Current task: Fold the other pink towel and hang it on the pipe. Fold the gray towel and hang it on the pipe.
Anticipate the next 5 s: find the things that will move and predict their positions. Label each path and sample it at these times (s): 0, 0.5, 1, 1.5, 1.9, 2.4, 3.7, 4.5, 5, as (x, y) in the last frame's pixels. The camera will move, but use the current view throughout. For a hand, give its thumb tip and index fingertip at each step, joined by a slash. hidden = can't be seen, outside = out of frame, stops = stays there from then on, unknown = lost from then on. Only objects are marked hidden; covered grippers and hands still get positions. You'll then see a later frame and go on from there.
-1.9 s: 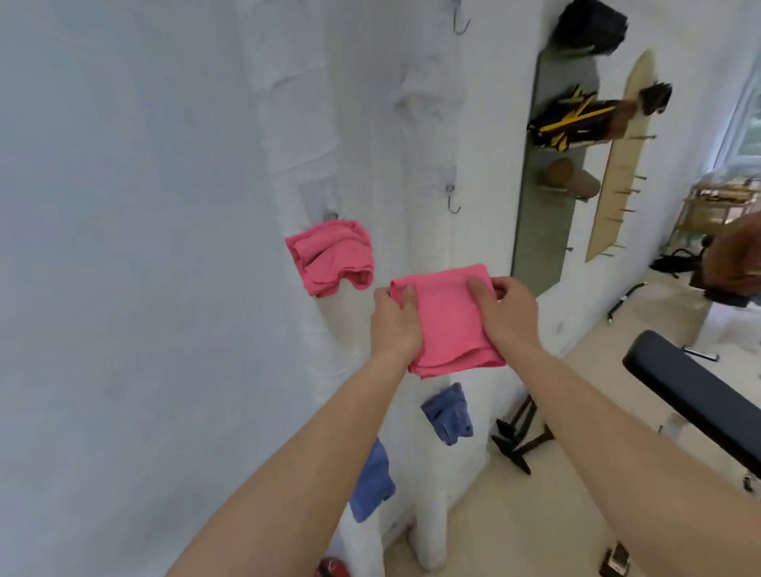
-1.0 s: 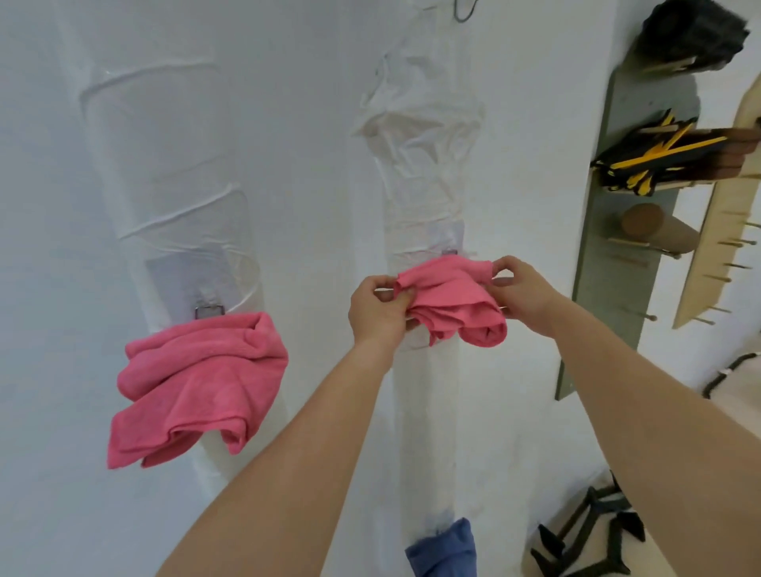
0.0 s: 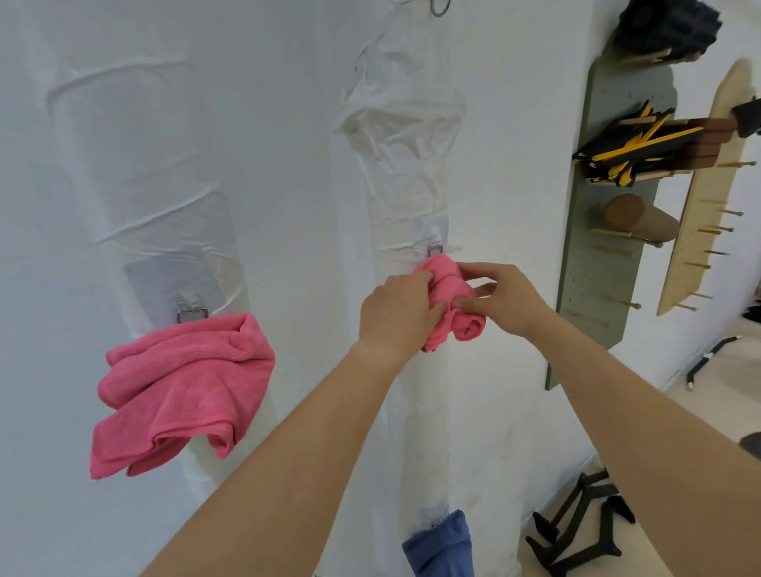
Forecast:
pink towel: (448, 297) (446, 299) (452, 298) (435, 322) hidden hidden hidden hidden hidden
left hand: (443, 297)/(430, 283) (434, 307)/(432, 280) (423, 286)/(426, 286) (164, 341)/(163, 286) unknown
right hand: (453, 307)/(451, 268) (455, 307)/(451, 267) (480, 283)/(455, 266) (256, 352)/(263, 285) unknown

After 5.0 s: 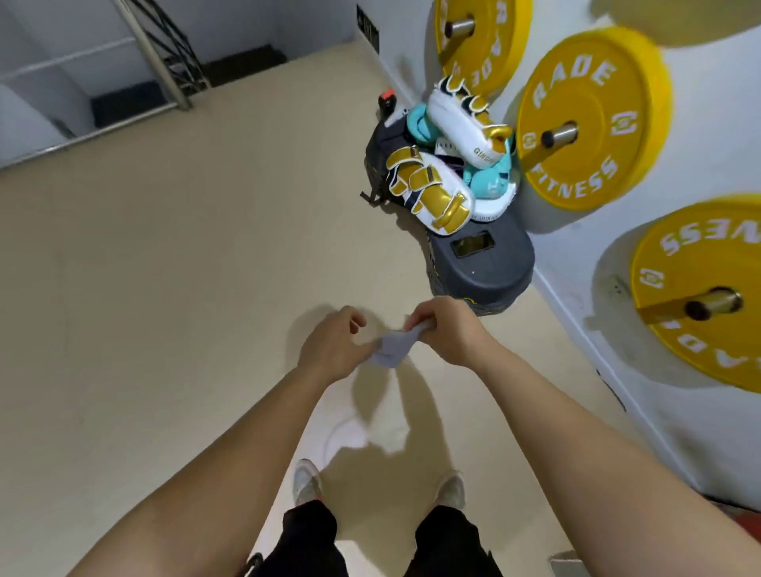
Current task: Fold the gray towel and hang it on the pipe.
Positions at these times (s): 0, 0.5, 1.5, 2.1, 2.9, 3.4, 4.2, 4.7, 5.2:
gray towel: (396, 345) (486, 346) (610, 363) (515, 378) (543, 443) (533, 377) (508, 366) (491, 315) (516, 412)
left hand: (376, 345)/(364, 326) (467, 255)/(464, 257) (514, 120)/(514, 135) (514, 185)/(515, 202) (496, 312)/(507, 314) (526, 242)/(518, 258) (427, 212)/(427, 228) (350, 136)/(357, 150) (495, 303)/(514, 297)
right hand: (426, 333)/(410, 333) (480, 276)/(493, 255) (577, 334)/(576, 346) (469, 281)/(474, 289) (496, 308)/(493, 312) (544, 346)/(547, 337) (539, 306)/(555, 345) (553, 340)/(560, 349) (514, 303)/(509, 317)

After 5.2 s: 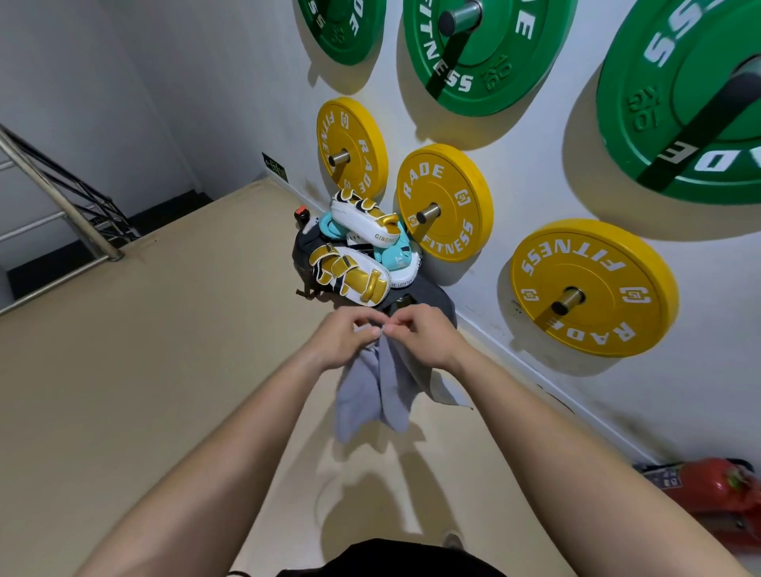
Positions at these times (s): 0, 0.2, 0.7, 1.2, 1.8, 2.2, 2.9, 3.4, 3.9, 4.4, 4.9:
gray towel: (383, 383) (414, 394) (395, 349) (412, 399) (382, 369) (388, 388) (417, 377) (460, 362) (493, 360) (605, 404) (759, 411)
left hand: (376, 331)/(388, 324) (384, 326)/(388, 334) (375, 309)/(378, 313) (394, 332)/(402, 332) (386, 334)/(390, 329) (387, 331)/(388, 329) (404, 326)/(405, 332) (416, 369)/(421, 363) (381, 360)/(387, 358) (528, 339)/(523, 332) (689, 305)/(679, 307)
right hand: (385, 326)/(385, 337) (403, 333)/(418, 343) (438, 312)/(441, 325) (403, 332)/(400, 335) (393, 335)/(390, 334) (388, 337)/(388, 335) (428, 314)/(424, 320) (478, 286)/(477, 291) (570, 301)/(569, 307) (726, 418)/(728, 429) outside

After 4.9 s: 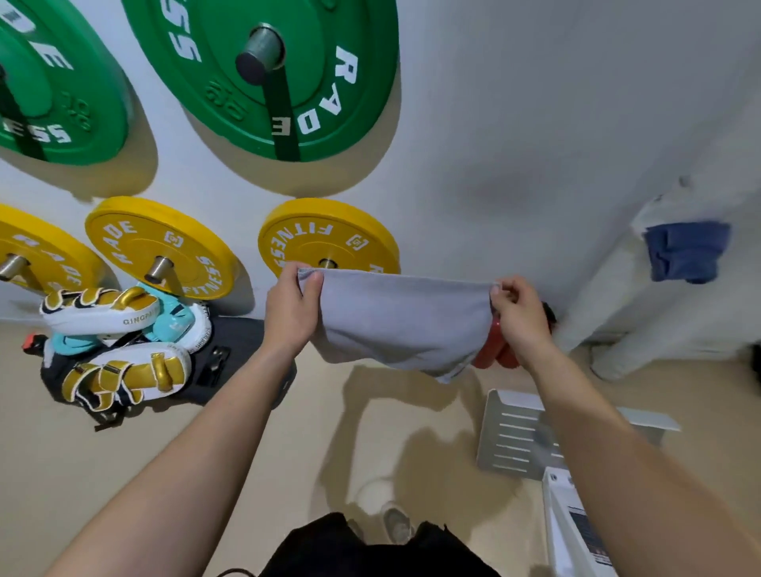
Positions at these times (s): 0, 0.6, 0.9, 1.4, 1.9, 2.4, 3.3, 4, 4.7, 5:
gray towel: (402, 319) (412, 341) (432, 352) (467, 335) (467, 330) (468, 314) (483, 247) (476, 249) (498, 250) (482, 267)
left hand: (316, 272)/(314, 277) (351, 272)/(346, 290) (392, 289)/(383, 297) (463, 319)/(482, 316) (439, 314)/(436, 267) (447, 277)/(444, 272) (423, 300)/(421, 299) (403, 301)/(396, 291) (428, 283)/(424, 282) (395, 237)/(391, 244)
right hand: (496, 287)/(492, 295) (512, 326)/(508, 330) (512, 329)/(514, 332) (468, 315)/(470, 319) (489, 310)/(493, 307) (526, 302)/(524, 290) (544, 152)/(541, 153) (516, 168)/(510, 166) (591, 158)/(590, 163) (593, 218)/(594, 230)

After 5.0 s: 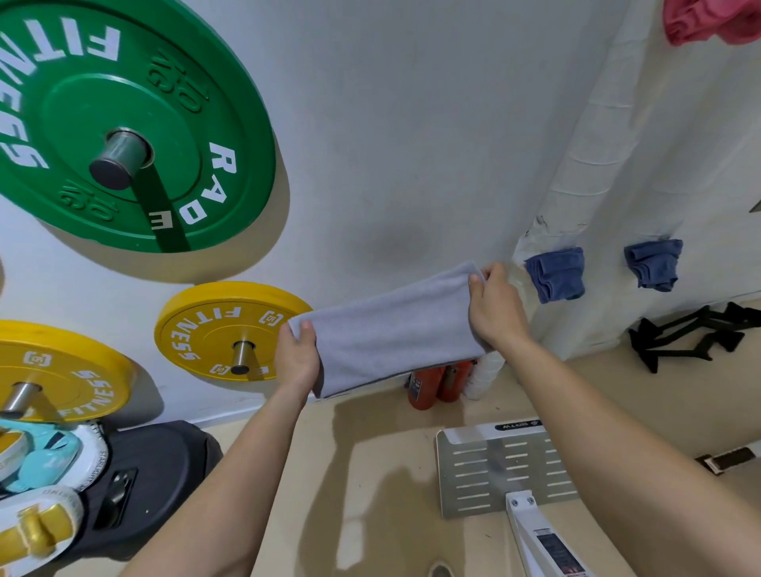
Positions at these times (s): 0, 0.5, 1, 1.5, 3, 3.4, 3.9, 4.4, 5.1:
gray towel: (395, 333) (424, 357) (462, 365) (481, 314) outside outside outside outside outside
left hand: (304, 320)/(302, 325) (351, 320)/(341, 334) (461, 321)/(459, 328) (481, 290)/(483, 287) outside outside outside outside outside
right hand: (478, 273)/(481, 282) (506, 309)/(508, 322) (470, 322)/(474, 331) (502, 316)/(486, 292) outside outside outside outside outside

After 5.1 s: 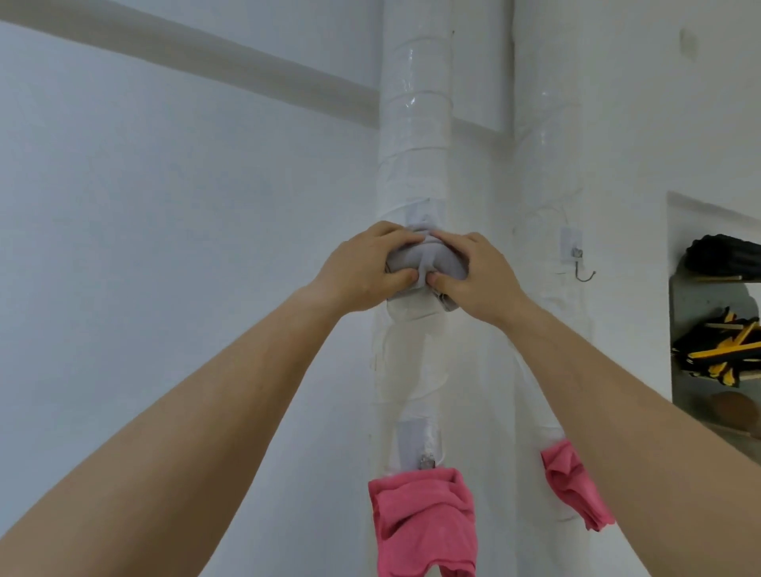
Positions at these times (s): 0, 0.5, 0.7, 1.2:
left hand: (416, 272)/(423, 236) (410, 241)/(416, 230) (417, 253)/(428, 243) (417, 267)/(420, 230)
right hand: (427, 276)/(430, 231) (433, 250)/(425, 259) (430, 257)/(426, 255) (436, 278)/(434, 239)

